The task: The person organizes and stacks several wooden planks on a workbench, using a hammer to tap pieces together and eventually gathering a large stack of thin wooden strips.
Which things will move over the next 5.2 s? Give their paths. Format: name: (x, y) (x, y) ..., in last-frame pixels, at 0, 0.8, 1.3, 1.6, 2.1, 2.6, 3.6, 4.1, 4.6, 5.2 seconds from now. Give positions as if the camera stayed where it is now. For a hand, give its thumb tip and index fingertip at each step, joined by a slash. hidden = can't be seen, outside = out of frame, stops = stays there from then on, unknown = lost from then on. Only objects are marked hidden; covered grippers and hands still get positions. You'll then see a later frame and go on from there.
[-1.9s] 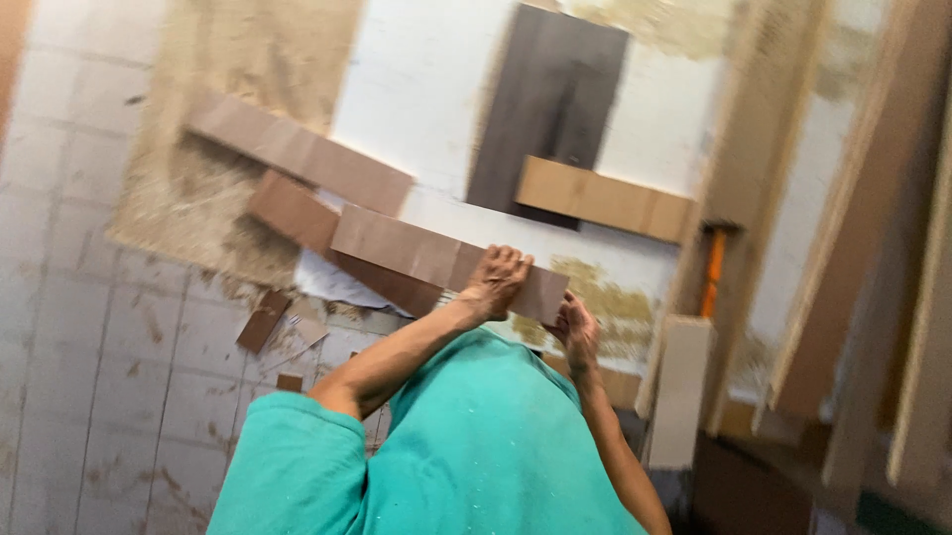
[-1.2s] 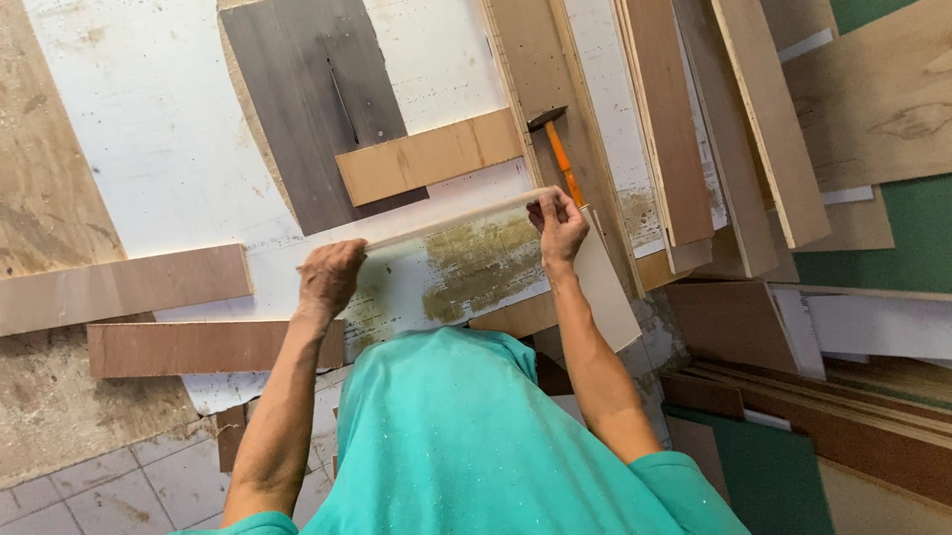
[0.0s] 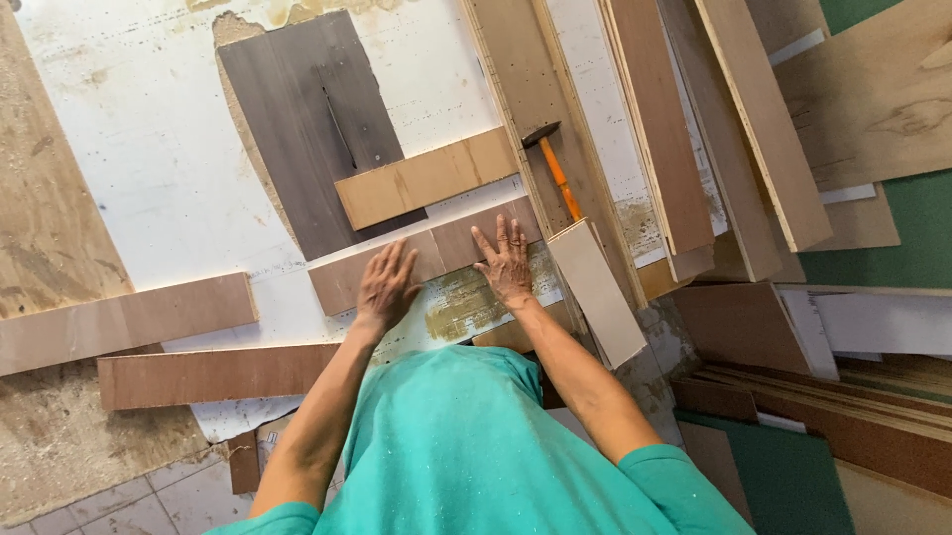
pinkish-brown plywood plank: (425, 256) (415, 236) (410, 229) (407, 221) (405, 209) (399, 193) (391, 162) (389, 151) (384, 136) (417, 91)
tan plywood plank: (427, 177) (427, 174) (424, 166) (421, 157) (417, 145) (413, 127) (402, 96) (399, 85) (403, 66) (396, 30)
left hand: (420, 287)/(416, 252) (460, 250)/(451, 196) (458, 226)/(451, 190) (460, 216)/(448, 180) (475, 215)/(445, 168) (473, 202)/(440, 155) (448, 170)/(430, 122) (445, 161)/(425, 112) (445, 153)/(421, 101) (433, 119)/(410, 69)
right hand: (472, 263)/(473, 226) (474, 240)/(470, 202) (475, 234)/(470, 178) (472, 223)/(467, 169) (470, 211)/(464, 156) (465, 195)/(460, 141) (455, 167)/(450, 110) (452, 155)/(445, 98) (448, 140)/(442, 82) (437, 109)/(432, 51)

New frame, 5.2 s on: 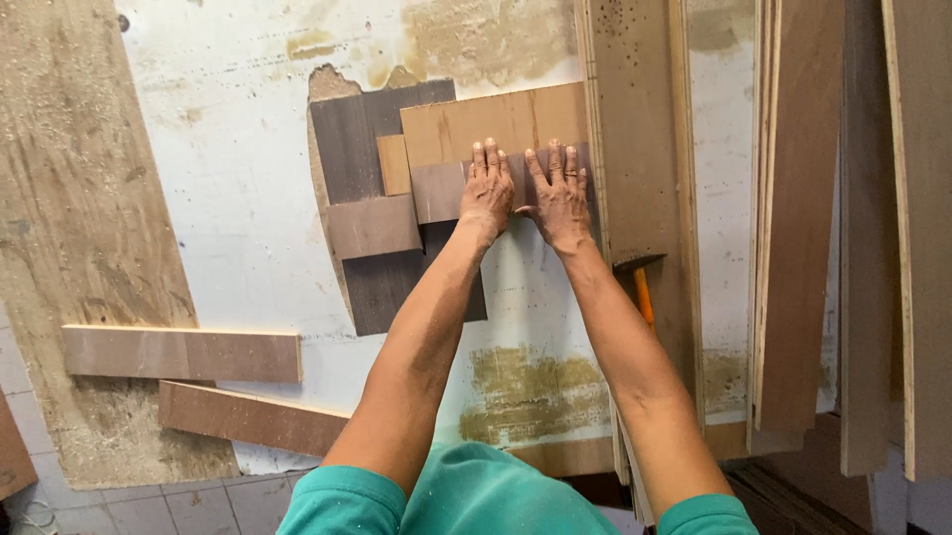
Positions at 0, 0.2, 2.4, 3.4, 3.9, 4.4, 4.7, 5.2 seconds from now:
pinkish-brown plywood plank: (503, 184) (502, 146) hidden (521, 433) (536, 447) (554, 447) stops
tan plywood plank: (494, 122) (490, 85) hidden hidden hidden hidden hidden hidden
left hand: (513, 210)/(501, 154) (493, 177)/(495, 119) unknown
right hand: (519, 212)/(529, 151) (513, 178)/(524, 114) (487, 337)/(511, 298) (537, 513)/(553, 486) (565, 506)/(587, 497) (592, 503)/(620, 494) (597, 514)/(625, 506) (600, 512)/(622, 505)

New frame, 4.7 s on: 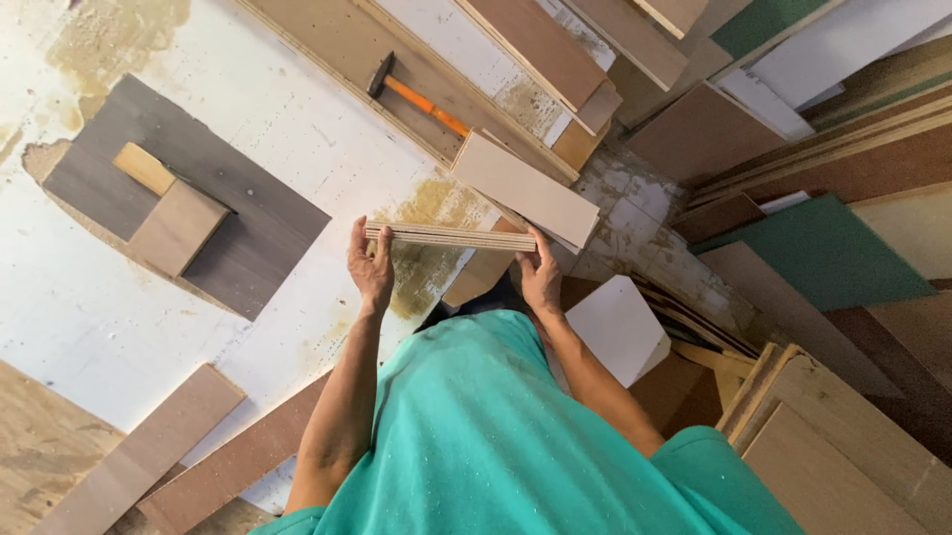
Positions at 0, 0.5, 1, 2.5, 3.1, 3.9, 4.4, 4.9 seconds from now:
stack of pale plywood strips: (527, 190) (527, 190) (527, 191) (477, 221) (460, 230) (453, 240) (432, 214) (462, 183)
left hand: (387, 226)/(367, 217) (391, 227)/(372, 218) (393, 227)/(372, 217) (393, 224)/(355, 208) (402, 210)/(386, 195) (397, 207)/(393, 206) (408, 285)/(378, 263) (416, 305)/(383, 266)
right hand: (519, 249)/(531, 226) (524, 249)/(532, 230) (581, 212)/(591, 222) (548, 233)/(545, 216) (536, 233)/(541, 222) (485, 272)/(498, 240) (455, 249)/(471, 225) (483, 232)/(503, 218)

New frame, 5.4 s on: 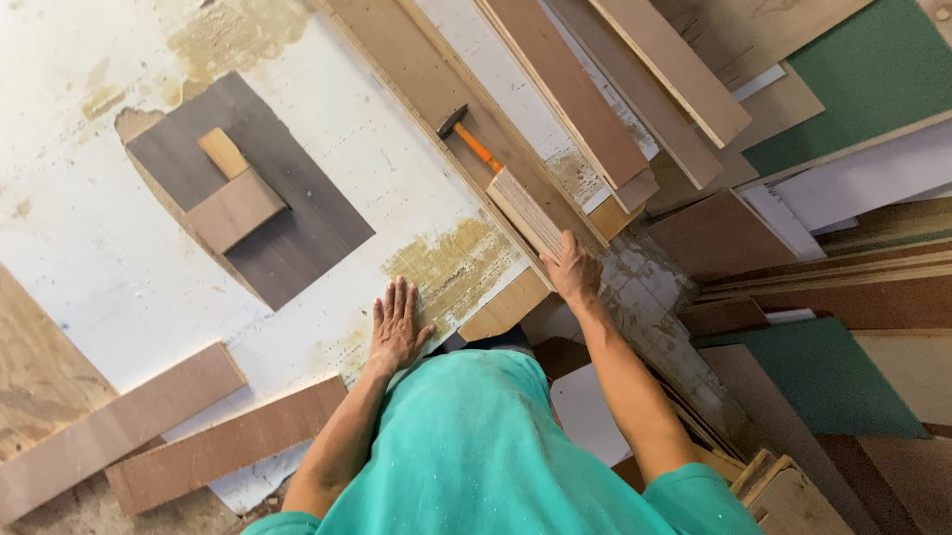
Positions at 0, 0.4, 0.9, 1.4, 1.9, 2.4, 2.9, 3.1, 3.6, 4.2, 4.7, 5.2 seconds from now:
short pinkish-brown plywood offcut: (235, 211) (235, 211) (235, 211) (235, 211) (235, 211) (235, 211) (235, 211) (241, 204) (204, 237) (153, 178) (180, 200) outside
small tan plywood offcut: (223, 152) (223, 152) (223, 152) (223, 152) (223, 152) (223, 152) (223, 152) (221, 152) (168, 188) (200, 206) hidden hidden
left hand: (438, 331)/(415, 287) (434, 336)/(413, 290) (320, 407)/(298, 388) (286, 454)/(256, 411) (287, 452)/(261, 408) (265, 355)/(227, 337) (246, 263)/(208, 189) (250, 251)/(218, 167) (201, 270)/(176, 204) (179, 180)/(124, 199) (193, 205)/(180, 221) outside
right hand: (543, 258)/(564, 245) (536, 241)/(560, 217) (501, 291)/(520, 258) (483, 325)/(481, 291) (484, 322)/(482, 290) (488, 323)/(483, 291) (481, 313)/(481, 288) (478, 309)/(480, 289) (482, 303)/(486, 288) (482, 302)/(488, 291) (485, 310)/(492, 303) (492, 308)/(500, 298)

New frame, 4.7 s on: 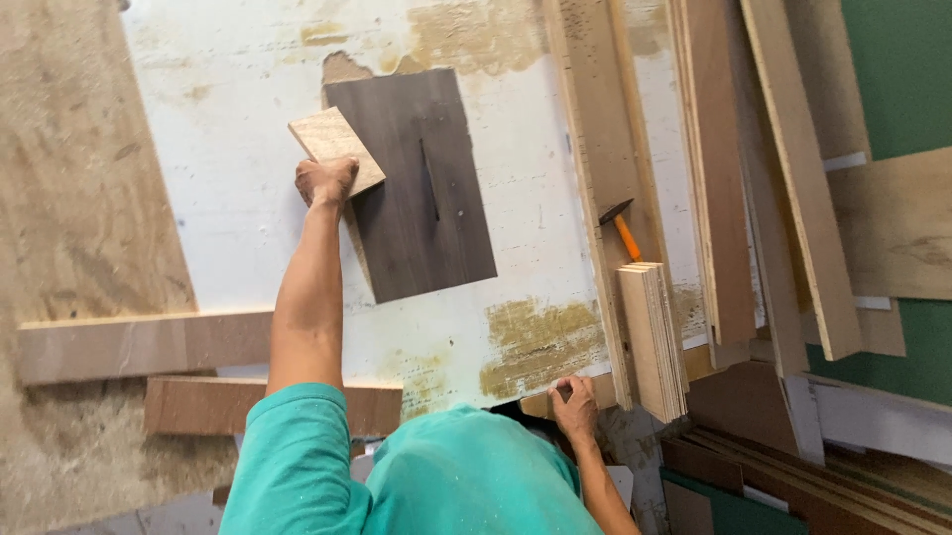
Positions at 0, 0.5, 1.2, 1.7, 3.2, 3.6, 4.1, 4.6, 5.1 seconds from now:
reddish-brown plywood plank: (268, 406) (268, 406) (268, 406) (276, 407) (438, 412) (470, 397) (518, 372) (590, 431) (590, 431)
long pinkish-brown plywood plank: (161, 345) (161, 345) (161, 345) (161, 345) (161, 345) (172, 345) (251, 365) (413, 415) (419, 431)
short pinkish-brown plywood offcut: (336, 152) (59, 493) (292, 498) hidden hidden hidden hidden hidden hidden
left hand: (350, 166)/(326, 171) (88, 491)/(86, 517) outside/(299, 533) (292, 449)/(285, 396) (433, 384)/(415, 380) (318, 364)/(313, 315) (349, 374)/(351, 322) (486, 399)/(495, 353) (493, 441)/(512, 395)
right hand: (550, 390)/(559, 387) (554, 390)/(566, 384) (551, 392)/(564, 383) (550, 387)/(563, 379) (541, 366)/(537, 366) (570, 371)/(568, 370) (575, 360)/(586, 348) (530, 385)/(530, 373) (543, 382)/(540, 381)

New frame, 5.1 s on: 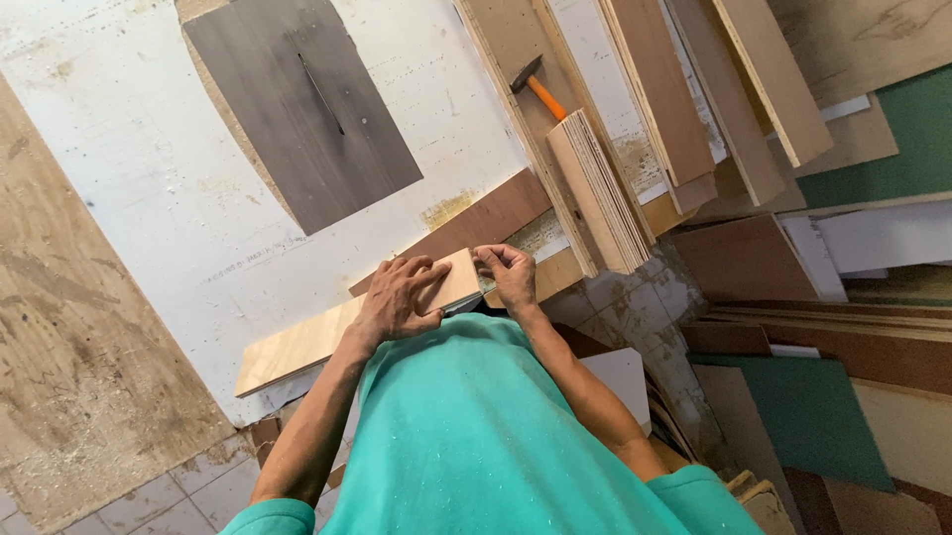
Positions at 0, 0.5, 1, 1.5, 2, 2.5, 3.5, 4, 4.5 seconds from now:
reddish-brown plywood plank: (457, 236) (457, 236) (457, 236) (457, 236) (466, 252) (466, 245) (458, 221) (448, 214) (445, 212)
long pinkish-brown plywood plank: (357, 322) (360, 329) (367, 310) (399, 271) (400, 234) (422, 205) (419, 194) (414, 184) (413, 186)
left hand: (439, 317)/(448, 270) (443, 326)/(458, 280) (443, 308)/(446, 256) (401, 320)/(370, 252) (395, 279)/(365, 234) (406, 245)/(389, 192) (461, 279)/(444, 211) (454, 265)/(444, 203) (466, 250)/(444, 197)
right hand: (477, 250)/(477, 252) (475, 255)/(473, 262) (520, 277)/(528, 268) (508, 228)/(510, 215) (485, 275)/(494, 227) (489, 267)/(497, 231) (482, 256)/(491, 204) (491, 240)/(482, 185) (492, 231)/(480, 179)

